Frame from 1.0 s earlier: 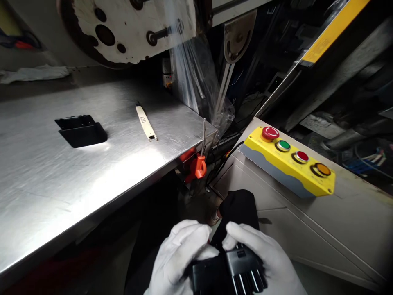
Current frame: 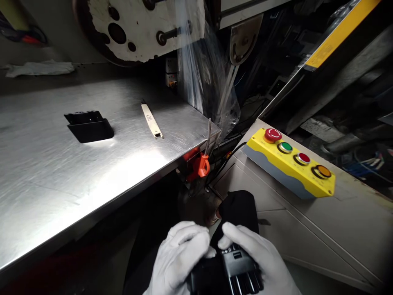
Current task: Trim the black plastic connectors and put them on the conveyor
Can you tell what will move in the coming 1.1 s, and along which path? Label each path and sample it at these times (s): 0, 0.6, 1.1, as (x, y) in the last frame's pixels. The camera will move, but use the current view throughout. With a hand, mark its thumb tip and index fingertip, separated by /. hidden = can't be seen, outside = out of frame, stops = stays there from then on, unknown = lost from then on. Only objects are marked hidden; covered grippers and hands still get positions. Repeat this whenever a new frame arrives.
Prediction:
black plastic connector: (206, 276) (191, 255) (189, 248)
black plastic connector: (241, 270) (238, 250) (225, 245)
left hand: (205, 269)/(201, 223) (211, 272)/(207, 245) (208, 253)/(205, 258)
right hand: (229, 273)/(224, 233) (216, 258)/(219, 252) (219, 252)/(206, 235)

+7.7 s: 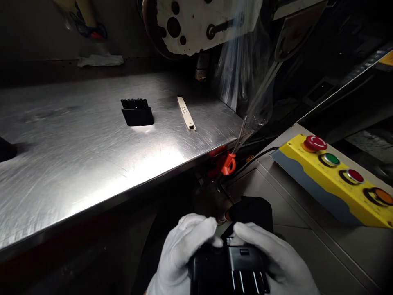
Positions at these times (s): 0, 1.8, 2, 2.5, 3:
black plastic connector: (209, 269) (190, 249) (203, 240) (290, 202) outside
black plastic connector: (247, 267) (264, 249) (257, 246) (323, 240) hidden
left hand: (215, 257)/(217, 232) (206, 284)/(197, 235) (223, 260)/(215, 240) unknown
right hand: (242, 260)/(240, 233) (242, 234)/(244, 238) (243, 254)/(235, 231) (322, 245)/(307, 229) unknown

